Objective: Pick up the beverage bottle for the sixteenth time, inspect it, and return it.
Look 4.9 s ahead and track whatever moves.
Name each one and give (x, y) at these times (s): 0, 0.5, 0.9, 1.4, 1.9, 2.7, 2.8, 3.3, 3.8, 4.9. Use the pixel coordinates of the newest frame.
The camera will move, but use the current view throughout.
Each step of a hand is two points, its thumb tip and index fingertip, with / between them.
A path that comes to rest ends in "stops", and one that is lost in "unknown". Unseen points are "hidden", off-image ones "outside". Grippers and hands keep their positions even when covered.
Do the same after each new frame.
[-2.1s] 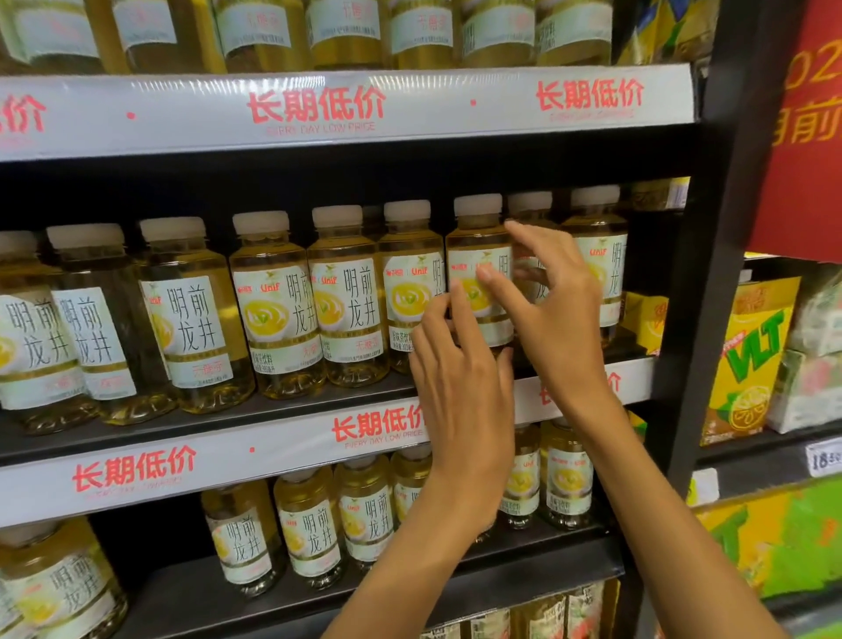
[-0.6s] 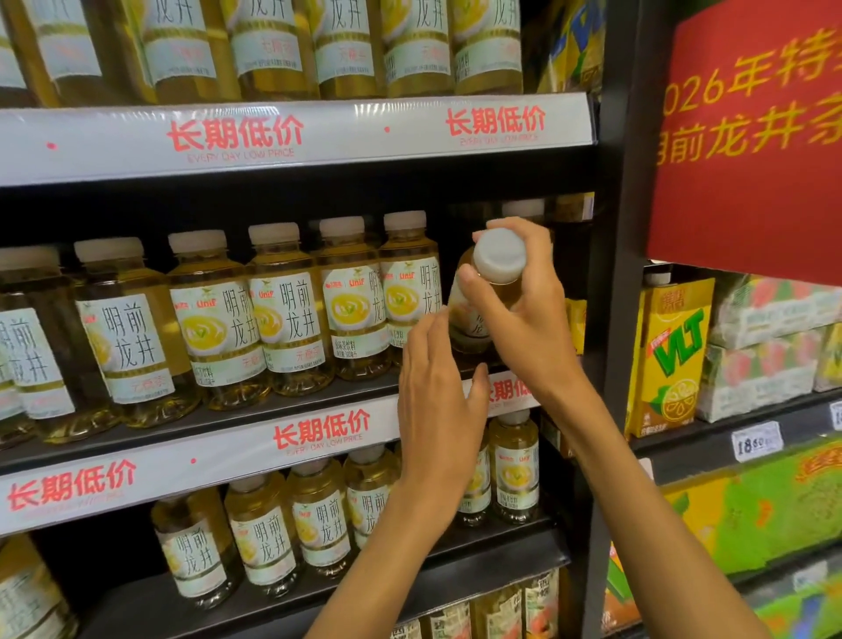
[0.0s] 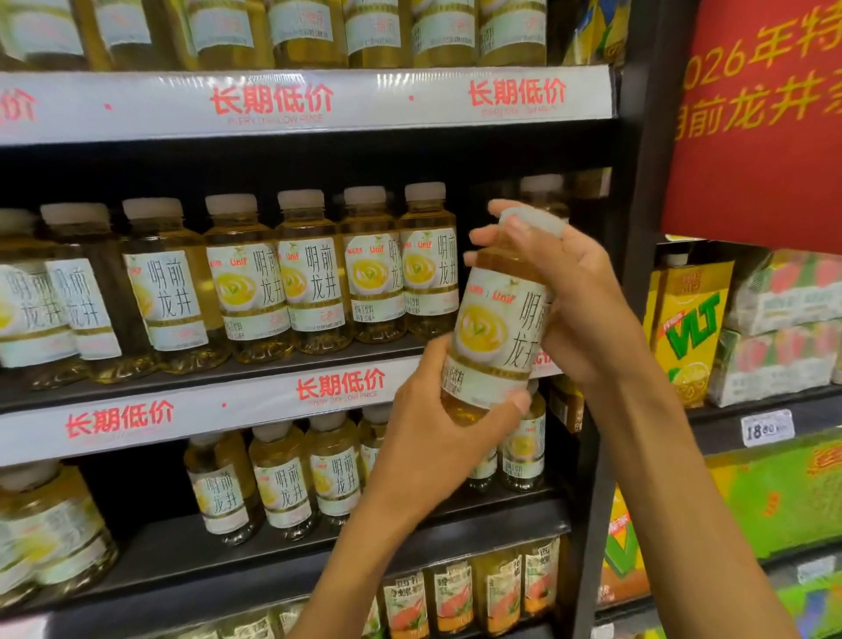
green tea bottle with white cap: (500, 319) (417, 436) (417, 511) (427, 524) (449, 527) (462, 526) (463, 526) (471, 526) (461, 495) (481, 523)
left hand: (524, 396)/(498, 337) (388, 436)/(447, 419) (367, 490)/(467, 494) (403, 501)/(499, 564) (404, 490)/(492, 518) unknown
right hand: (505, 218)/(485, 203) (420, 293)/(391, 317) (441, 342)/(388, 348) (450, 348)/(392, 359) (447, 370)/(413, 380) unknown

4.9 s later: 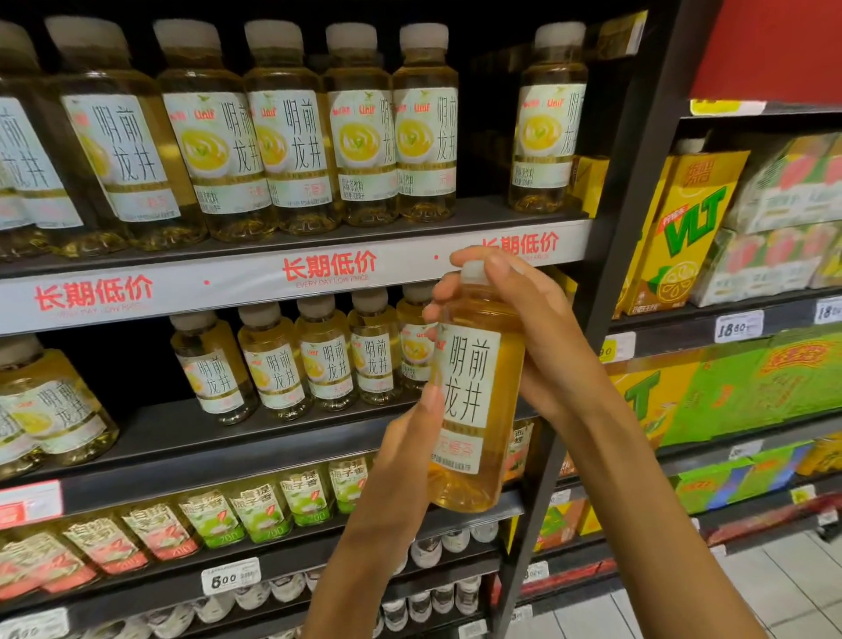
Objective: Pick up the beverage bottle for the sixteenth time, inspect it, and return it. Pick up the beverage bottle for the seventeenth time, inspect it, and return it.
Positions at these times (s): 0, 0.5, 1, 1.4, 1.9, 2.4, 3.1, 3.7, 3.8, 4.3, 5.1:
green tea bottle with white cap: (474, 389) (464, 392) (455, 383) (436, 358) (461, 350) (471, 354) (472, 374) (486, 376) (486, 373) (484, 343) (537, 162)
left hand: (437, 396)/(465, 375) (425, 375)/(484, 379) (423, 367)/(472, 368) (396, 356)/(435, 354) (453, 370)/(469, 348) (445, 359)/(470, 354) (434, 349)/(525, 395) (477, 377)/(523, 379) (479, 378)/(497, 368) (509, 394)/(480, 329) (547, 232)/(492, 159)
right hand: (482, 257)/(447, 255) (473, 257)/(434, 256) (458, 245)/(417, 248) (457, 244)/(419, 232) (470, 237)/(447, 224) (466, 248)/(445, 249) (469, 257)/(441, 271) (476, 249)/(446, 257) (485, 247)/(452, 245) (504, 258)/(465, 228) (527, 99)/(557, 39)

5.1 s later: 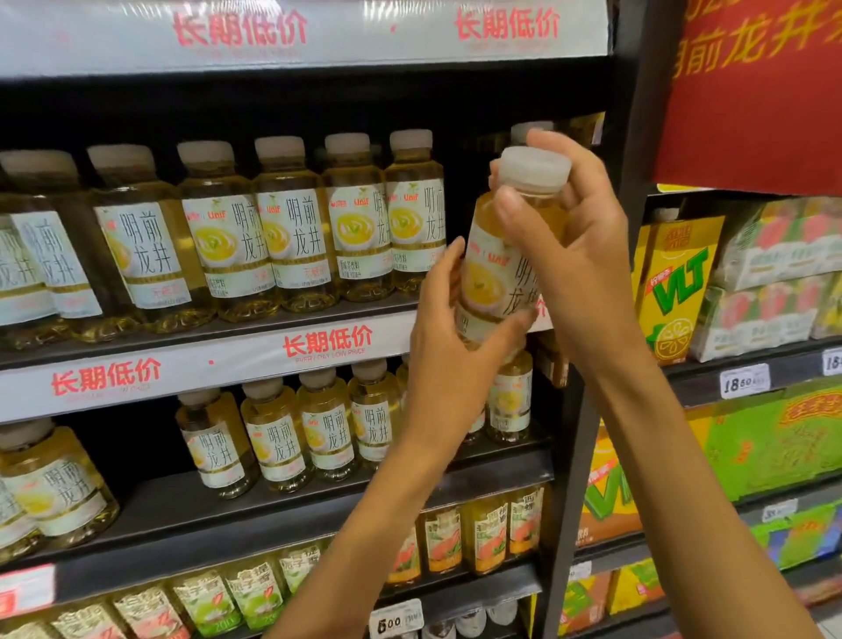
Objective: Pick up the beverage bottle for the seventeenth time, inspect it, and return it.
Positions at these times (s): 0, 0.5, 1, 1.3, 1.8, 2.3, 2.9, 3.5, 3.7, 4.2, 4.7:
green tea bottle with white cap: (509, 253) (497, 212) (487, 207) (478, 207) stops
green tea bottle with white cap: (529, 134) (529, 134) (529, 134) (529, 134) (529, 134) (526, 193) (537, 258) (466, 436) (446, 467) (430, 491) (429, 487)
left hand: (528, 309)/(473, 244) (521, 265)/(465, 205) (509, 252)/(446, 194) (499, 255)/(442, 194) (481, 264)/(455, 202) (483, 276)/(478, 228) (560, 339)/(500, 254) (439, 425)/(483, 409) (416, 431)/(505, 450) (401, 453)/(458, 442) (375, 443)/(455, 441)
right hand: (497, 200)/(521, 147) (477, 166)/(501, 116) (488, 187)/(514, 144) (478, 188)/(501, 146) (527, 136)/(536, 111) (517, 152)/(529, 119) (562, 159)/(565, 135) (488, 287)/(453, 281) (470, 296)/(423, 303) (431, 322)/(405, 338) (438, 319)/(412, 335)

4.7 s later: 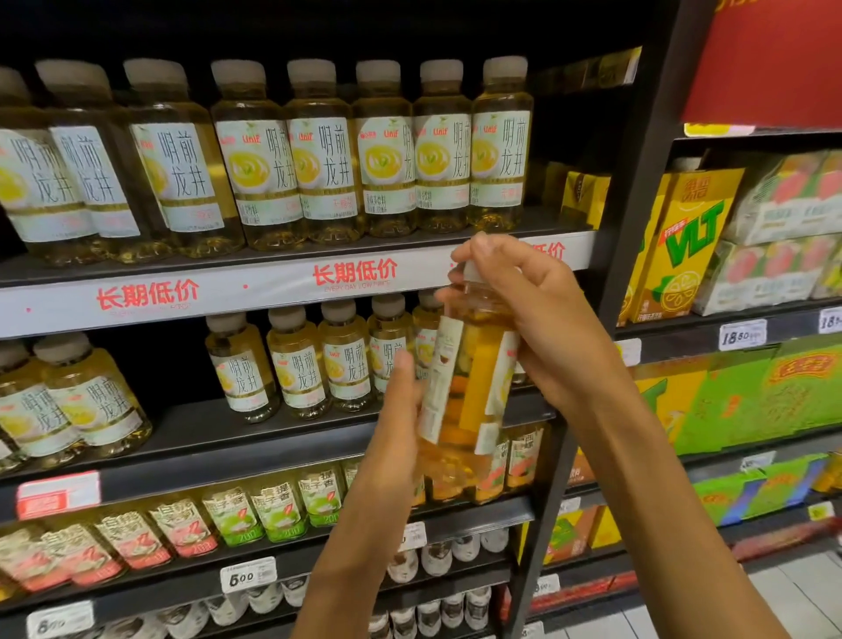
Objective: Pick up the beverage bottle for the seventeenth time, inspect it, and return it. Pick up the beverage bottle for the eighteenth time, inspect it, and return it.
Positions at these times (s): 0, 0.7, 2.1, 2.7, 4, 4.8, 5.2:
green tea bottle with white cap: (468, 375) (473, 374) (474, 375) (482, 359) (481, 327) (496, 347) (477, 341)
left hand: (411, 351)/(475, 365) (438, 364)/(478, 380) (464, 352)/(534, 358) (495, 426)/(480, 362) (501, 382)/(473, 329) (504, 396)/(493, 365) (503, 404)/(474, 357)
right hand: (472, 240)/(446, 256) (465, 252)/(448, 261) (456, 308)/(438, 319) (460, 269)/(450, 253) (487, 239)/(472, 221) (518, 240)/(466, 240) (477, 272)/(455, 253)

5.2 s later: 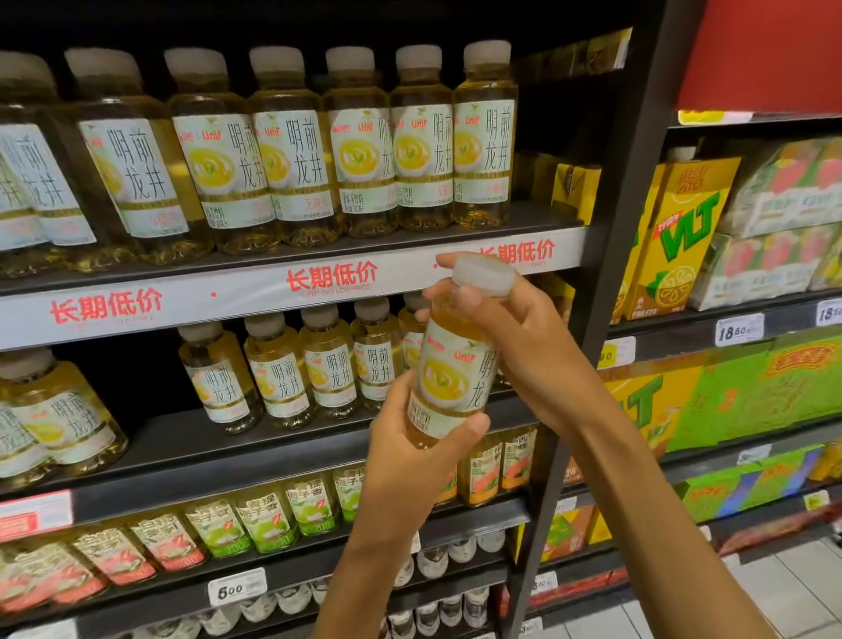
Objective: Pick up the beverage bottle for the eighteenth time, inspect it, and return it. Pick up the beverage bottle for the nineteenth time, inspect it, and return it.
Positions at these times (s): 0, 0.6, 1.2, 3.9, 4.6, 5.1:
green tea bottle with white cap: (457, 356) (467, 352) (456, 375) (483, 384) (500, 338) (500, 325)
left hand: (490, 417)/(459, 367) (496, 415)/(462, 347) (440, 391)/(477, 389) (483, 396)/(508, 384) (523, 405)/(509, 361) (519, 395)/(464, 308)
right hand: (457, 278)/(435, 256) (448, 340)/(436, 257) (467, 254)/(426, 242) (459, 283)/(428, 306) (498, 261)/(469, 223) (469, 317)/(489, 232)

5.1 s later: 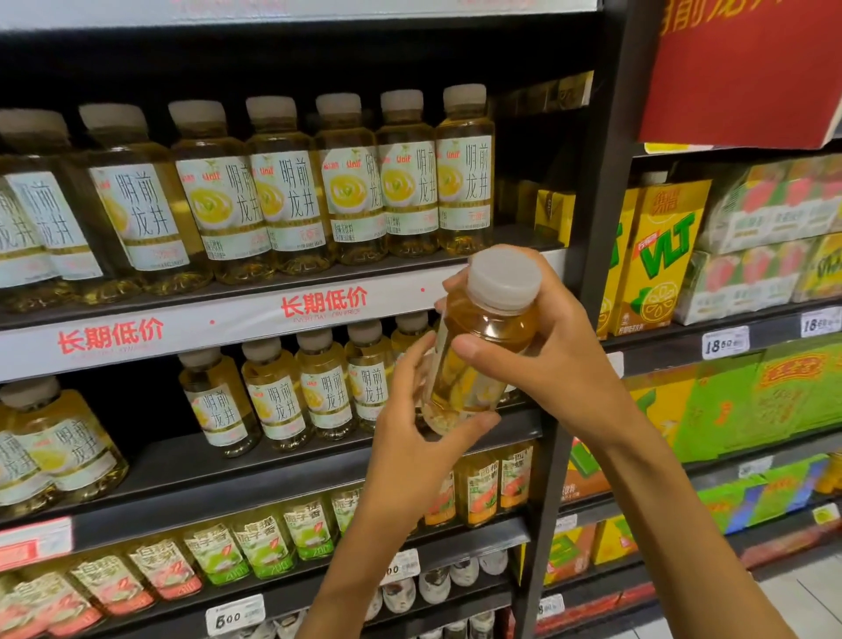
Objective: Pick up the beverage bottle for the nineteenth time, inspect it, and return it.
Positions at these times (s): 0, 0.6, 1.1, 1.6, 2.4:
green tea bottle with white cap: (479, 345) (502, 239) (528, 165) (530, 166) (522, 168)
left hand: (501, 412)/(447, 329) (532, 300)/(471, 242) (531, 237)/(490, 185) (529, 238)/(488, 190) (506, 233)/(491, 193)
right hand: (447, 339)/(465, 259) (477, 211)/(517, 149) (504, 130)/(557, 47) (508, 122)/(545, 60) (519, 112)/(527, 85)

